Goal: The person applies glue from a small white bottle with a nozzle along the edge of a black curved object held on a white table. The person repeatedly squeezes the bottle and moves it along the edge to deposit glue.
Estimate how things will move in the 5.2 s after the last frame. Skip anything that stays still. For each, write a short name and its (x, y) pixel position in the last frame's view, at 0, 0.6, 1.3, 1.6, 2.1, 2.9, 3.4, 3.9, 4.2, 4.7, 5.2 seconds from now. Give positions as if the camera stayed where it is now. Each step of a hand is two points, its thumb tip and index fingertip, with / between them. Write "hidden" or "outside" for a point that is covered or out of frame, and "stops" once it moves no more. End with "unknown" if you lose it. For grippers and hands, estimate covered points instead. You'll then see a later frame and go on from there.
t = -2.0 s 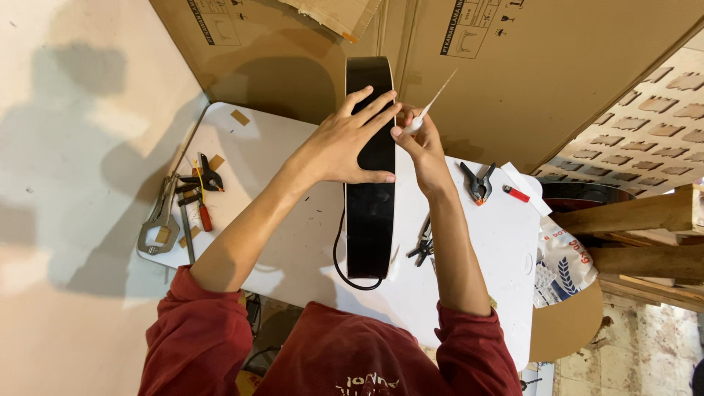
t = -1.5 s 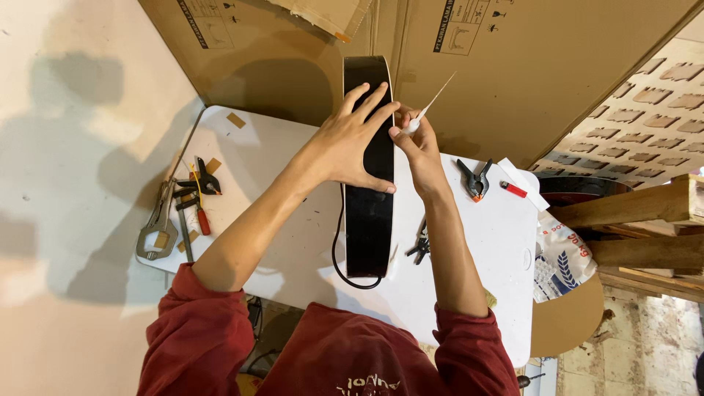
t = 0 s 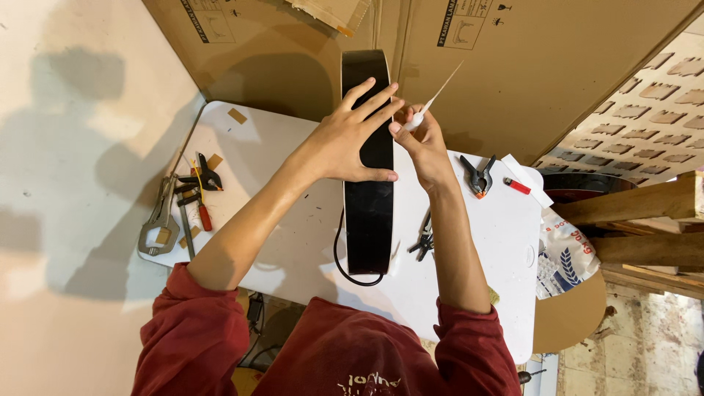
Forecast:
small white glue bottle with long nozzle: (416, 120) (419, 127) (418, 132) (419, 134) (418, 144) (417, 150) (463, 163) (495, 145) (500, 135) (494, 126) (499, 125)
left hand: (399, 182)/(401, 102) (400, 172)/(403, 91) (398, 174)/(405, 100) (400, 167)/(397, 126) (393, 129)/(395, 128) stops
right hand: (389, 122)/(407, 119) (395, 139)/(413, 132) (393, 144)/(413, 135) (393, 146)/(414, 136) (393, 156)/(411, 143) (394, 174)/(413, 149) (453, 163)/(464, 146) (493, 155)/(494, 141) (505, 131)/(495, 134) (497, 124)/(491, 124) (502, 123)/(494, 126)

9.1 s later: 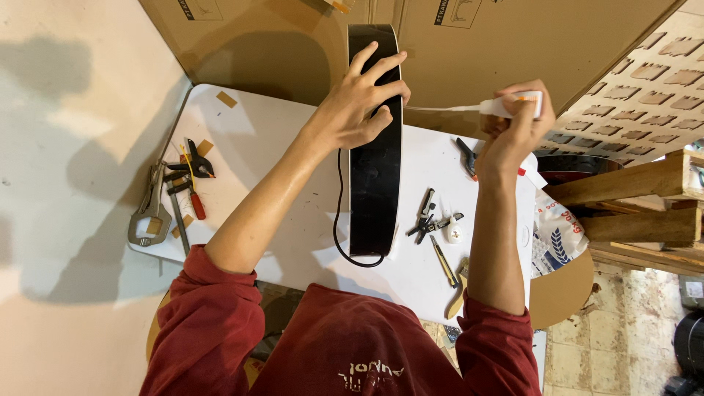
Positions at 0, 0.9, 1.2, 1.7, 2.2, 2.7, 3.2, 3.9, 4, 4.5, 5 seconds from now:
black guitar body with white edging: (376, 143) (375, 146) (375, 149) (375, 149) (375, 147) (375, 147) (376, 154) (376, 158) (376, 157) (377, 145) (376, 138)
small white glue bottle with long nozzle: (510, 106) (537, 116) (530, 115) (536, 112) (520, 115) (513, 120) (461, 216) (400, 267) (400, 268) (421, 237) (442, 206)
left hand: (397, 108)/(401, 106) (397, 112)/(400, 107) (397, 117)/(401, 108) (399, 114)/(402, 107) (396, 112)/(401, 108) (391, 111)/(401, 108) (398, 133)/(403, 117) (399, 148)/(401, 134) (385, 154)/(402, 135) (386, 190)/(399, 168) (393, 197)/(413, 164)
right hand: (514, 100)/(504, 102) (544, 114)/(533, 115) (536, 114)/(526, 113) (540, 109)/(532, 108) (523, 114)/(516, 113) (515, 116)/(509, 117) (455, 212)/(470, 215) (401, 257)/(401, 259) (399, 259)/(402, 261) (394, 231)/(403, 225) (433, 201)/(436, 197)

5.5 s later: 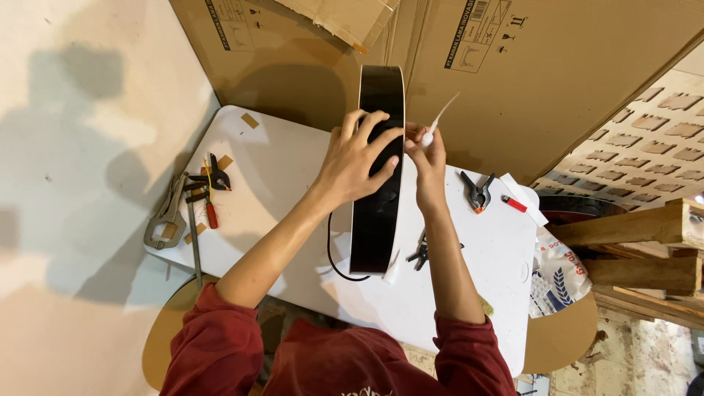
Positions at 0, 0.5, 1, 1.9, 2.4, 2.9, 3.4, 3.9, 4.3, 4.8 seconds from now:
small white glue bottle with long nozzle: (427, 140) (426, 124) (430, 116) (428, 127) (423, 129) (424, 132) (426, 127) (426, 127) (429, 125) (422, 124)
left hand: (394, 159)/(402, 131) (398, 146)/(403, 115) (398, 138)/(403, 110) (397, 153)/(403, 117) (397, 150)/(399, 118) (402, 148)/(406, 120) (404, 152)/(409, 121) stops
right hand: (405, 140)/(415, 138) (404, 126)/(414, 124) (410, 118)/(418, 115) (411, 127)/(420, 125) (405, 127)/(415, 126) (404, 129)/(414, 129) (405, 125)/(417, 125) (404, 126)/(417, 125) (405, 125)/(419, 124) (402, 125)/(413, 124)

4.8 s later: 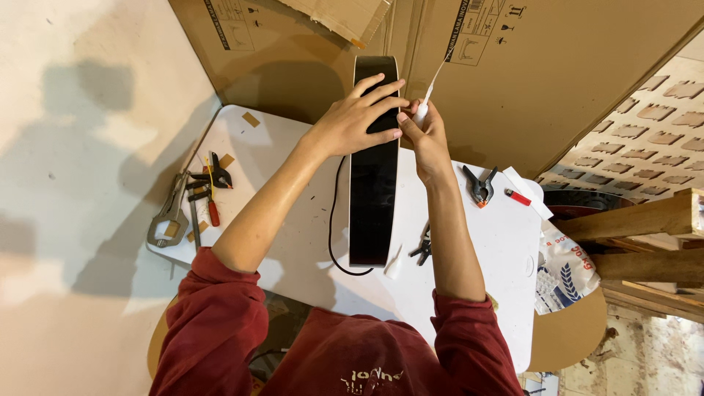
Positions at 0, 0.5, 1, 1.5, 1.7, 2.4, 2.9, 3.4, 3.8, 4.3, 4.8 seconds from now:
small white glue bottle with long nozzle: (420, 113) (423, 123) (420, 124) (416, 125) (416, 125) (466, 148) (502, 128) (499, 110) (489, 94) (489, 92) (496, 93)
left hand: (401, 137)/(408, 106) (393, 118)/(405, 111) (391, 111)/(403, 109) (386, 105)/(399, 109) (387, 103)/(399, 111) (385, 104)/(399, 113) (386, 103)/(399, 113) (387, 104)/(400, 114) (387, 104)/(400, 115) (387, 103)/(401, 113) (395, 114)/(399, 113)
right hand: (400, 115)/(411, 113) (403, 132)/(417, 121) (397, 134)/(413, 122) (394, 133)/(408, 123) (394, 137)/(406, 118) (464, 153)/(456, 143) (504, 128)/(504, 118) (510, 105)/(498, 108) (496, 90)/(488, 92) (496, 90)/(485, 90) (502, 88)/(492, 91)

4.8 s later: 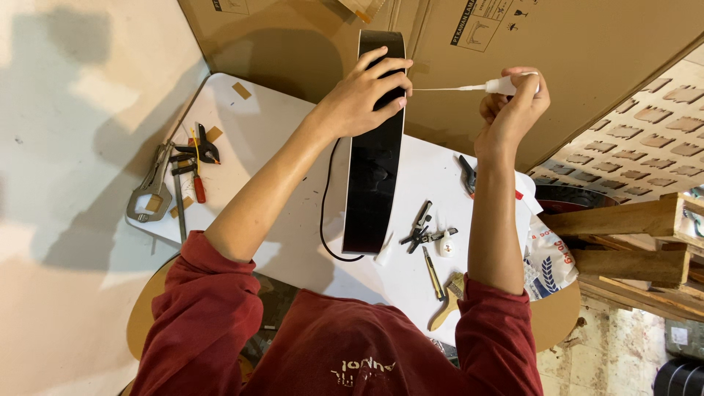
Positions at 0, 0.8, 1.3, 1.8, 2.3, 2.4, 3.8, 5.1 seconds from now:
small white glue bottle with long nozzle: (510, 85) (506, 90) (504, 91) (505, 93) (504, 93) (505, 93) (428, 97) (421, 101)
right hand: (517, 81)/(507, 82) (512, 88)/(503, 88) (511, 86)/(502, 85) (513, 93)/(505, 92) (510, 93)/(502, 92) (513, 93)/(504, 91) (409, 110)/(439, 87) (405, 114)/(433, 86)

